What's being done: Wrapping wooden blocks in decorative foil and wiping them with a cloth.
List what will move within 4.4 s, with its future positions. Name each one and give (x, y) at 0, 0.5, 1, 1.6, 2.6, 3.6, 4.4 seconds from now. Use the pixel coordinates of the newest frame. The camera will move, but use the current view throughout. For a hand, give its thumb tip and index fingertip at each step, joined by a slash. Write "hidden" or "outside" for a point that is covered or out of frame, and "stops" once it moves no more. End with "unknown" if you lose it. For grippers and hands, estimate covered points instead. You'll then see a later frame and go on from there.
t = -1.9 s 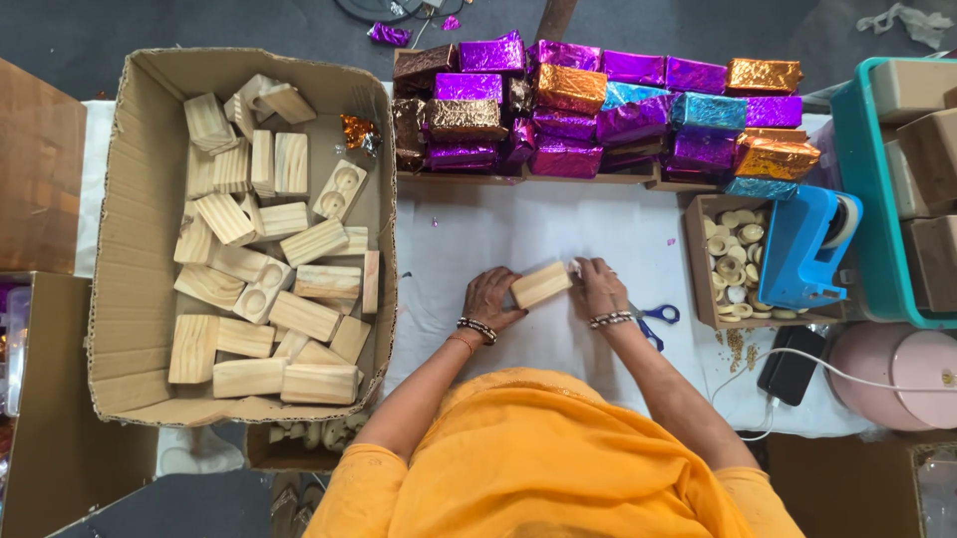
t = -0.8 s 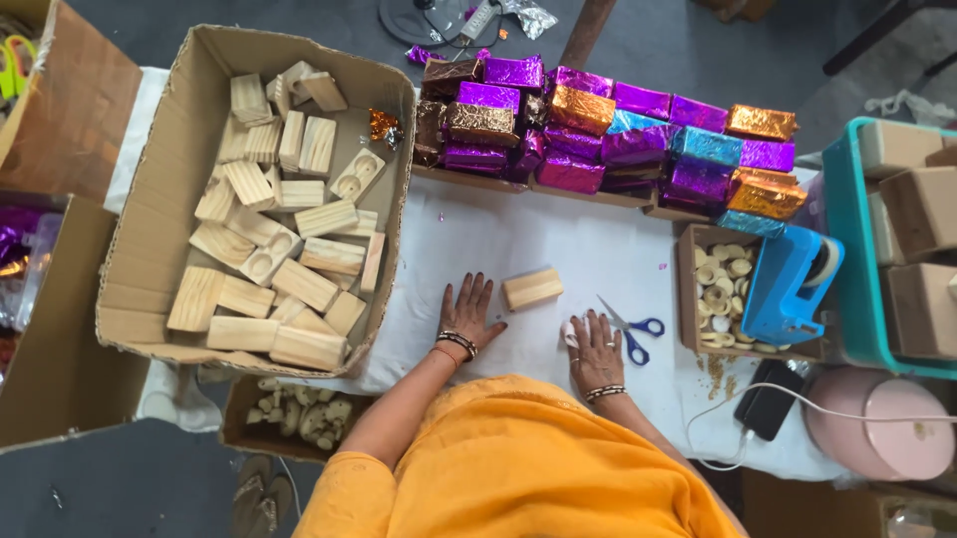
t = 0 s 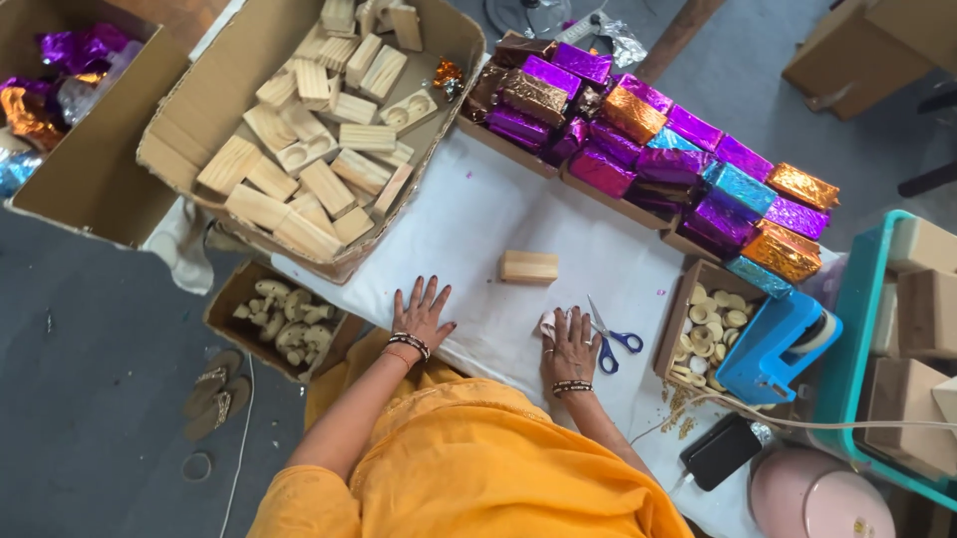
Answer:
pale pink cloth: (547, 324) (549, 329) (570, 324) (577, 325) hidden hidden hidden
orange foil wrapper: (30, 114) (30, 114) (30, 114) (59, 112) (318, 123) (544, 298) (555, 298)
left hand: (453, 325)/(449, 284) (459, 331)/(453, 292) (290, 165)/(287, 150) (110, 109)/(109, 135) (363, 157)/(369, 131) (517, 271)/(529, 250) (521, 274)/(527, 257)
right hand: (548, 339)/(559, 310) (549, 335)/(560, 310) (564, 331)/(575, 312) (572, 326)/(585, 313) (553, 310)/(585, 289) (580, 300)/(573, 290) (599, 287)/(588, 294)

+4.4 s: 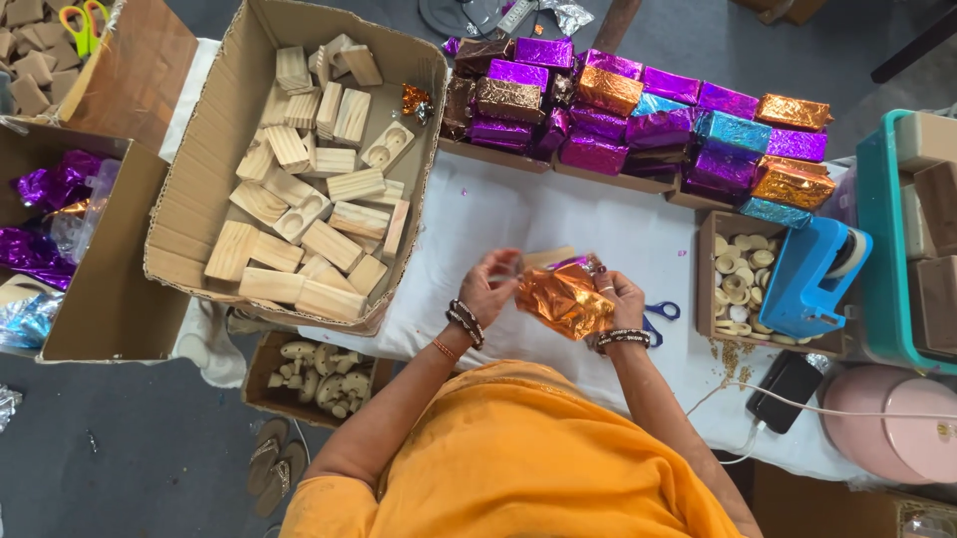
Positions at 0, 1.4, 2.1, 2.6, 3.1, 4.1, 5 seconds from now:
orange foil wrapper: (565, 299) (541, 288) (522, 322) (475, 313) (132, 252) hidden hidden
purple foil wrapper: (33, 256) (33, 256) (33, 256) (33, 256) (33, 256) (33, 256) (33, 230)
left hand: (524, 281)/(525, 262) (477, 262)/(472, 243) (512, 288)/(515, 272) (488, 311)/(492, 278) (151, 251)/(157, 222) (177, 265)/(175, 261) (86, 235)/(68, 222)
right hand: (602, 270)/(593, 280) (627, 270)/(615, 284) (547, 289)/(538, 298) (526, 289)/(515, 292) (535, 315)/(541, 291) stops

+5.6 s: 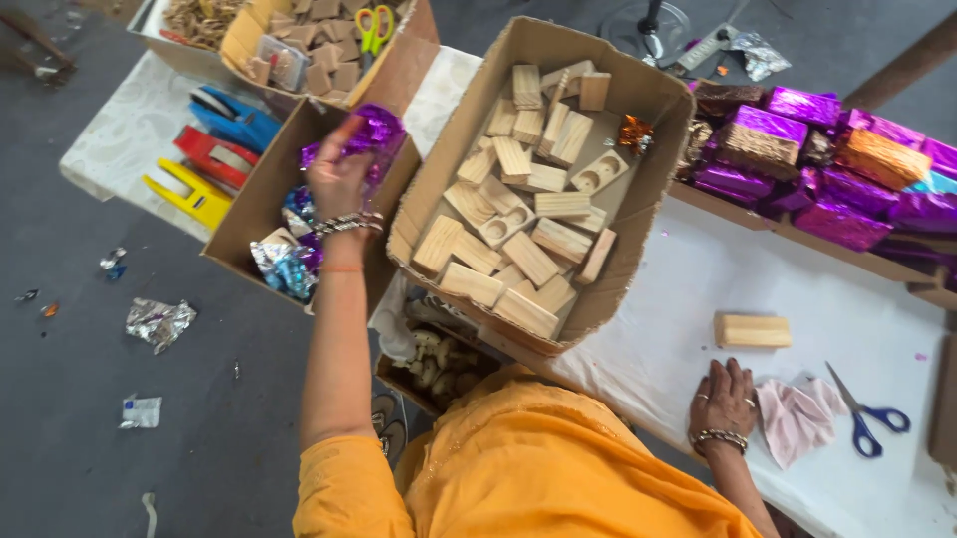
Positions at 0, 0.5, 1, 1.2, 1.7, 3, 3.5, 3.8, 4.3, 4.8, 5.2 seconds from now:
purple foil wrapper: (366, 142) (724, 336) (846, 447) (879, 448) (897, 403) (825, 352) (809, 355) (814, 351) (806, 342) (804, 353) (803, 362)
left hand: (372, 155)/(357, 118) (677, 307)/(700, 284) (822, 410)/(830, 378) (812, 401)/(815, 391) (804, 376)/(815, 374) (780, 337)/(785, 319) (788, 329)/(793, 322) (794, 324)/(802, 317) (787, 323)/(785, 313) (788, 338)/(768, 337) (778, 340)/(764, 343)
right hand: (706, 380)/(715, 361) (716, 385)/(714, 373) (822, 413)/(822, 400) (858, 418)/(861, 407) (881, 436)/(898, 416) (815, 362)/(825, 359) (795, 355)/(803, 352) (793, 352)/(796, 353) (797, 351)/(803, 350) (805, 347)/(814, 341) (795, 350)/(803, 342)

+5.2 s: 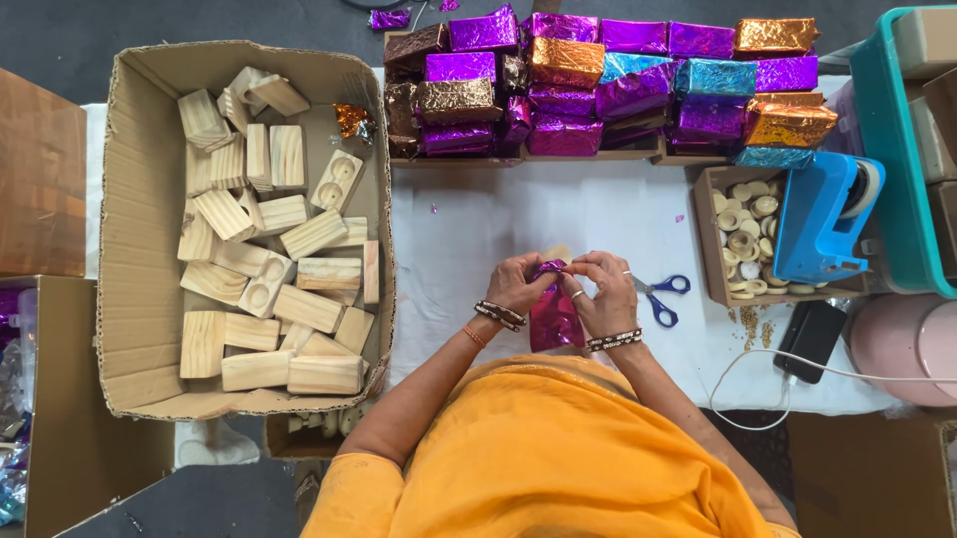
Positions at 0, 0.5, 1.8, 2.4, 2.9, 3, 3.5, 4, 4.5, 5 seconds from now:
purple foil wrapper: (555, 306) (547, 280) (551, 258) (555, 256) (561, 285) stops
left hand: (557, 271)/(550, 275) (540, 252)/(537, 250) (558, 291)/(562, 287) (548, 265)/(523, 242) (544, 261)/(541, 245) (543, 261)/(537, 246) (564, 289)/(546, 276) (552, 286)/(547, 283) (549, 271)/(541, 272) (551, 282)/(542, 283)
right hand: (565, 280)/(569, 269) (575, 268)/(579, 256) (581, 260)/(588, 261) (582, 270)/(585, 266) (573, 270)/(572, 261) (574, 268)/(573, 267) (568, 268)/(569, 271) (577, 263)/(577, 265) stops

